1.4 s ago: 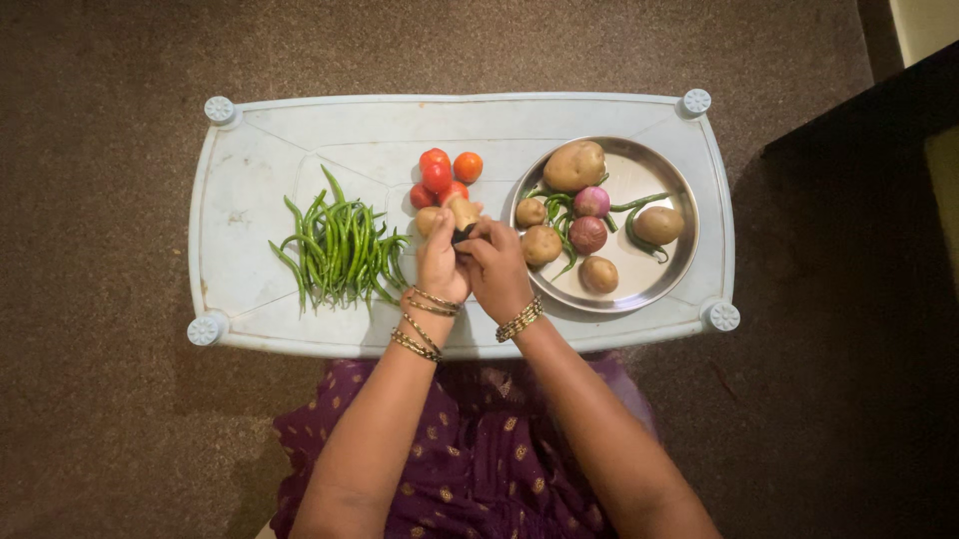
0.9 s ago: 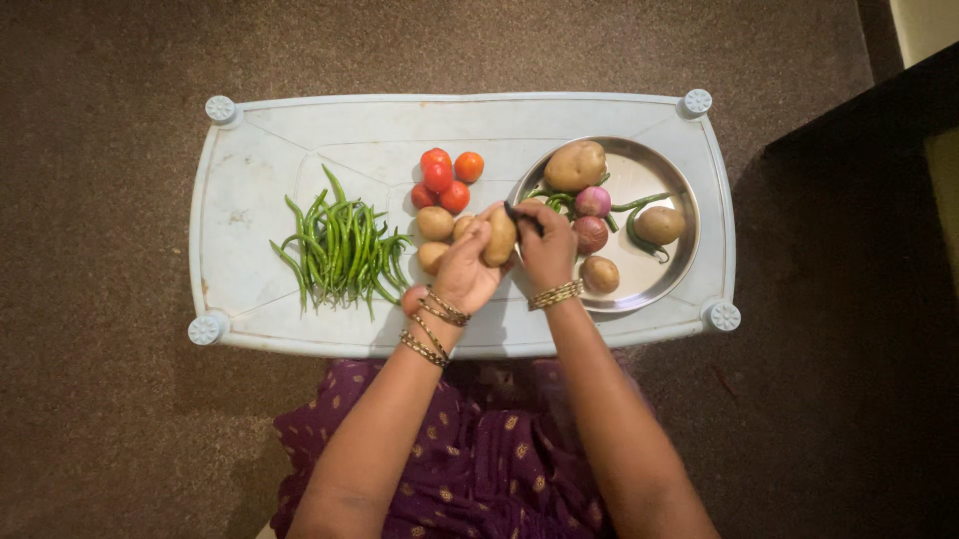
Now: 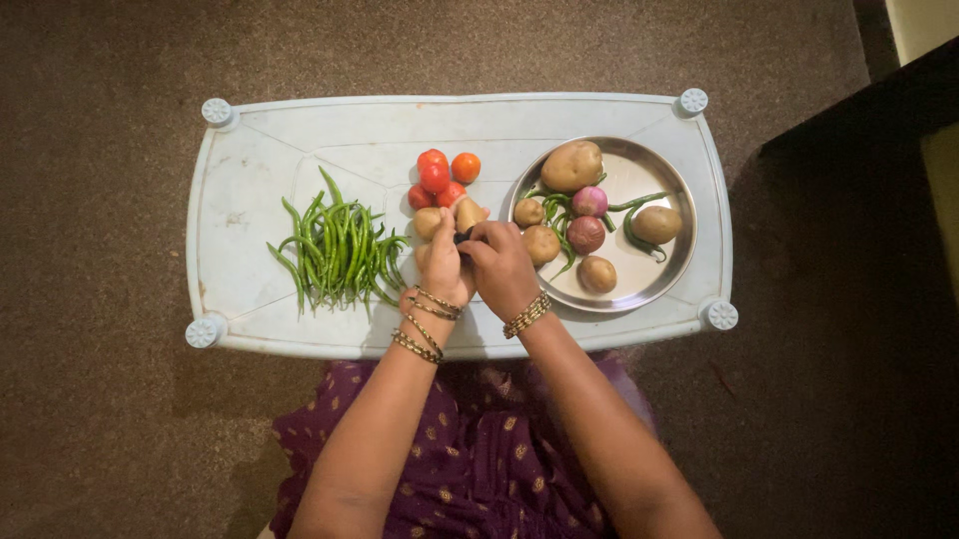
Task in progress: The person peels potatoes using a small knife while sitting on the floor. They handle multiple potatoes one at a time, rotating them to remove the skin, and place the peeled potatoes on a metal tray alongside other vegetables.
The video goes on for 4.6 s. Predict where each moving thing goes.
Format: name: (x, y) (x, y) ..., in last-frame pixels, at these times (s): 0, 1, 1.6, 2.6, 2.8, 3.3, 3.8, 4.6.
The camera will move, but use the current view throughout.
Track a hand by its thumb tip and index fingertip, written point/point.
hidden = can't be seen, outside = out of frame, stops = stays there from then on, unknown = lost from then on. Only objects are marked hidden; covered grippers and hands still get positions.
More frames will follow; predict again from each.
oblong light brown potato: (468, 219) (481, 239) (476, 228) (470, 218) (485, 240) (501, 243) (463, 216) (504, 233)
small black scraping tool: (463, 237) (497, 224) (494, 222) (465, 233) (489, 215) (510, 215) (458, 235) (516, 211)
left hand: (442, 213)/(469, 202) (471, 217)/(480, 200) (460, 217)/(472, 202) (444, 211)/(467, 199) (467, 217)/(485, 201) (486, 226)/(502, 207) (428, 206)/(462, 190) (506, 238)/(509, 211)
right hand: (469, 256)/(462, 249) (490, 232)/(494, 224) (497, 228)/(494, 217) (468, 253)/(464, 244) (491, 238)/(485, 226) (512, 220)/(510, 209) (465, 256)/(457, 246) (511, 216)/(516, 203)

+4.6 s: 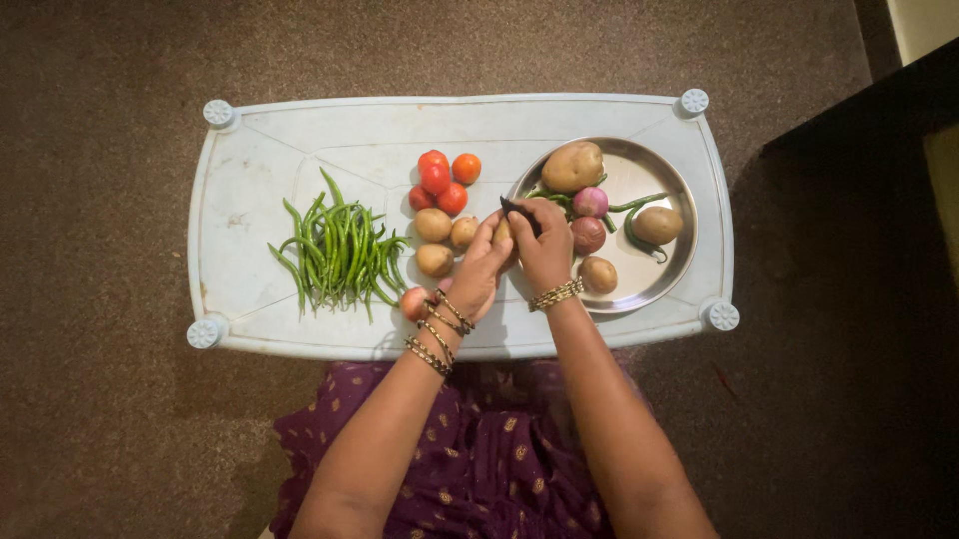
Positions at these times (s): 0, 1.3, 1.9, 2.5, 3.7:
oblong light brown potato: (505, 234) (484, 243) (473, 229) (479, 222) (466, 223)
small black scraping tool: (517, 211) (488, 215) (498, 227) (473, 229) (462, 242)
left hand: (506, 238)/(510, 211) (467, 219)/(485, 204) (464, 218)/(468, 195) (453, 214)/(477, 201) (443, 216)/(461, 198)
right hand: (512, 216)/(516, 203) (490, 243)/(481, 225) (496, 226)/(504, 217) (478, 249)/(471, 237) (471, 258)/(467, 248)

